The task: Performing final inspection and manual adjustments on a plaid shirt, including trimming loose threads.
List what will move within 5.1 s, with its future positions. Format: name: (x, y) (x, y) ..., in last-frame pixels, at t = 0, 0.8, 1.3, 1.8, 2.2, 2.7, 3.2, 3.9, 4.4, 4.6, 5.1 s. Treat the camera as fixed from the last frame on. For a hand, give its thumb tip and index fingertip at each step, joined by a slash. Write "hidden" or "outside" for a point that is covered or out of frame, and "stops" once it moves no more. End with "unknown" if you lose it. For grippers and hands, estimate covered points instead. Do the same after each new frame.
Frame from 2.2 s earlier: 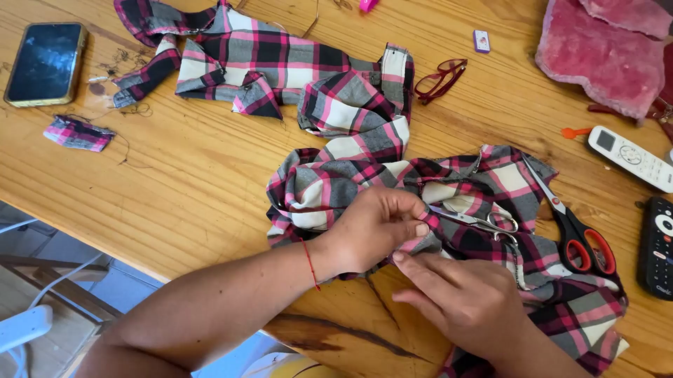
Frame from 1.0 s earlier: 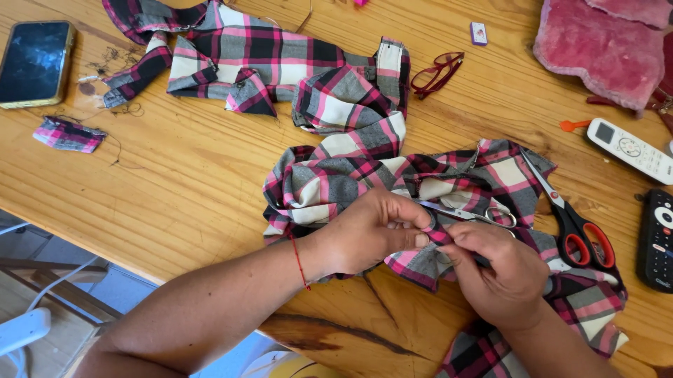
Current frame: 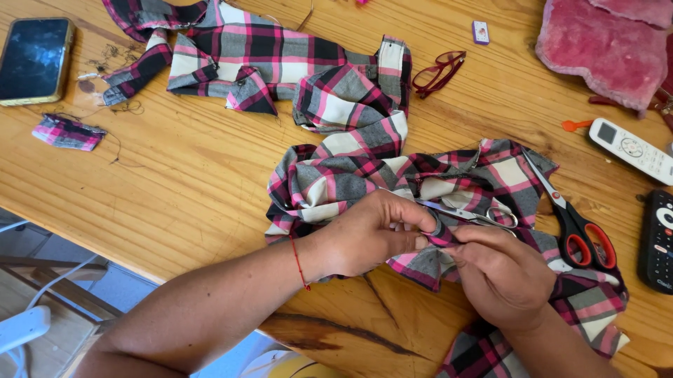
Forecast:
left hand: (429, 242)/(440, 239) (432, 245)/(430, 249) (437, 246)/(432, 252) (433, 241)/(427, 248) (438, 249)/(426, 253) (442, 255)/(432, 266) (396, 246)/(450, 228) (429, 242)/(416, 249) (439, 245)/(447, 249) (447, 249)/(452, 249) (454, 321)/(417, 279)
right hand: (449, 247)/(459, 251) (449, 240)/(452, 236) (467, 233)/(472, 235) (438, 249)/(449, 228) (454, 230)/(460, 238) (457, 229)/(463, 234) (462, 228)/(467, 239) (455, 236)/(461, 244) (458, 229)/(463, 240) (472, 236)/(472, 238) (454, 263)/(457, 269)

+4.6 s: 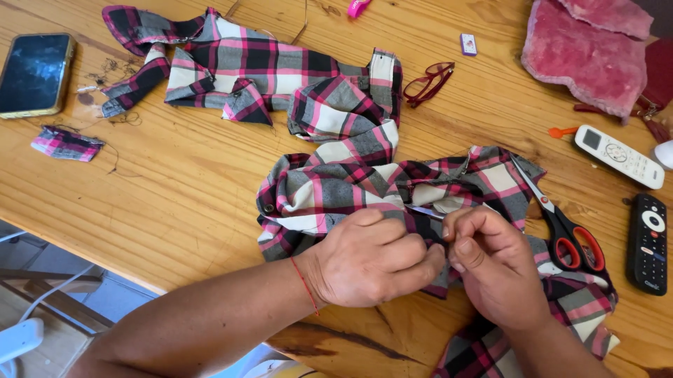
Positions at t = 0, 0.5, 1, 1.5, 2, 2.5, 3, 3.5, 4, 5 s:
pink, black and white plaid shirt: (390, 188) (393, 192) (390, 211) (394, 208) (396, 206) (398, 196) (395, 192) (392, 181) (400, 178) (394, 179)
left hand: (434, 252)/(439, 253) (442, 323)/(408, 283) (385, 299)/(384, 307) (380, 280)/(386, 293) (381, 274)/(377, 289) (393, 274)/(383, 277) (377, 262)/(362, 262) (389, 233)/(431, 199) (408, 220)/(418, 217) (427, 225)/(424, 222)
right hand: (460, 240)/(460, 242) (442, 266)/(446, 273) (421, 275)/(430, 278) (393, 291)/(416, 255) (425, 257)/(434, 260) (447, 265)/(459, 263) (443, 250)/(450, 262) (432, 248)/(440, 217) (434, 257)/(440, 213) (438, 238)/(435, 223)

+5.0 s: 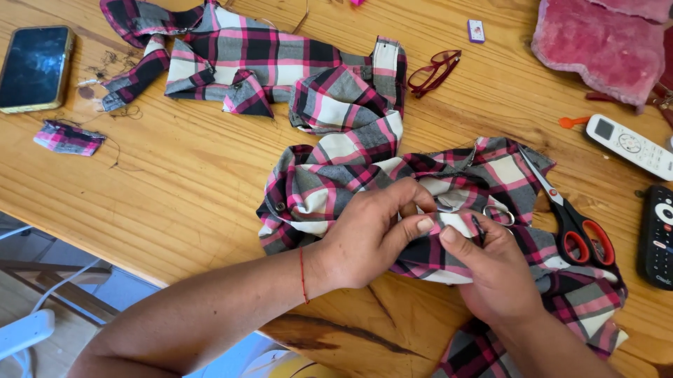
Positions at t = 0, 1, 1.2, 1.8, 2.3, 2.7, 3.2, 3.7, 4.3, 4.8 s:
pink, black and white plaid shirt: (397, 171) (402, 178) (405, 181) (396, 174) (394, 169) (396, 179) (410, 184) (397, 172) (404, 176) (397, 170)
left hand: (431, 218)/(428, 215) (387, 187)/(370, 205) (391, 190)/(394, 174) (435, 223)/(432, 221) (423, 216)/(421, 227) (386, 231)/(414, 240) (401, 192)/(409, 168) (410, 214)/(403, 223) (399, 206)/(401, 212) (392, 206)/(407, 220)
right hand: (442, 231)/(439, 215) (469, 217)/(462, 216) (468, 213)/(455, 206) (454, 224)/(443, 212) (457, 219)/(446, 201) (445, 229)/(437, 219) (478, 214)/(463, 207) (474, 217)/(466, 215) (481, 211)/(469, 212) (470, 221)/(489, 212)

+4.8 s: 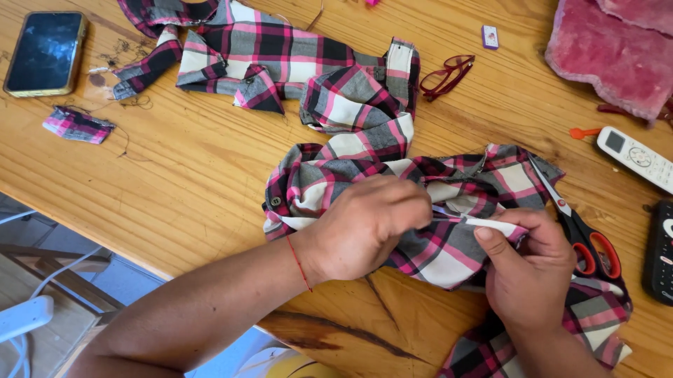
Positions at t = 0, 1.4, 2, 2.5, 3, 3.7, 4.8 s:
pink, black and white plaid shirt: (409, 172) (407, 179) (406, 178) (406, 181) (405, 184) (407, 182) (397, 221)
left hand: (404, 209)/(419, 224) (399, 229)/(426, 246) (406, 226)/(427, 251) (410, 251)/(422, 263) (424, 240)/(421, 254) (422, 236)/(422, 231) (366, 311)/(334, 340)
right hand: (480, 227)/(499, 218) (442, 250)/(444, 248) (434, 255)/(443, 238) (473, 237)/(477, 236) (462, 246)/(466, 250) (420, 276)/(448, 236) (377, 301)/(382, 303)

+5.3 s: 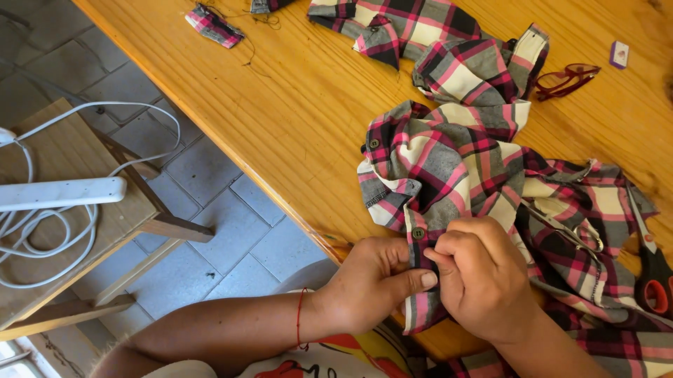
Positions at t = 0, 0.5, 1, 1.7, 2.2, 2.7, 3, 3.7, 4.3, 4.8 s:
pink, black and white plaid shirt: (494, 191) (494, 170) (497, 182) (519, 173) (528, 167) (519, 170) (523, 168) (518, 170) stops
left hand: (437, 277)/(409, 290) (446, 284)/(408, 289) (455, 249)/(479, 210) (490, 218)/(496, 224) (501, 213)/(504, 217) (507, 211)/(486, 209) (505, 213)/(504, 217) (492, 213)/(497, 218) (508, 213)/(510, 218) (507, 215)/(511, 216)
right hand: (438, 251)/(444, 248) (460, 212)/(470, 220) (514, 239)/(516, 242) (544, 240)/(547, 255) (595, 246)/(588, 250) (567, 225)/(563, 232) (570, 234)/(560, 245) (537, 246)/(552, 226) (543, 245)/(526, 227) (531, 245)/(512, 224)

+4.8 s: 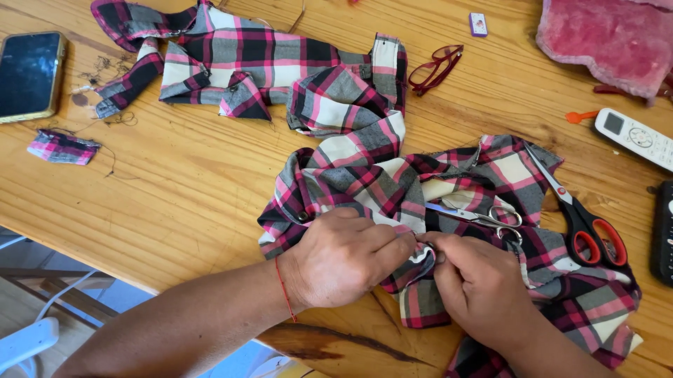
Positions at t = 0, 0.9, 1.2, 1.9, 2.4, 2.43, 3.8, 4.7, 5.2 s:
left hand: (403, 239)/(409, 237) (388, 238)/(393, 237) (371, 215)/(370, 217) (422, 246)/(410, 252) (429, 251)/(430, 252) (428, 253)/(429, 255) (401, 235)/(403, 247) (409, 246)/(417, 248) (401, 237)/(390, 237)
right hand: (445, 252)/(423, 235) (455, 253)/(443, 275) (461, 249)/(440, 269) (454, 252)/(441, 271) (454, 252)/(436, 266) (454, 252)/(435, 263) (466, 265)/(450, 276) (435, 252)/(423, 250) (449, 248)/(424, 241)

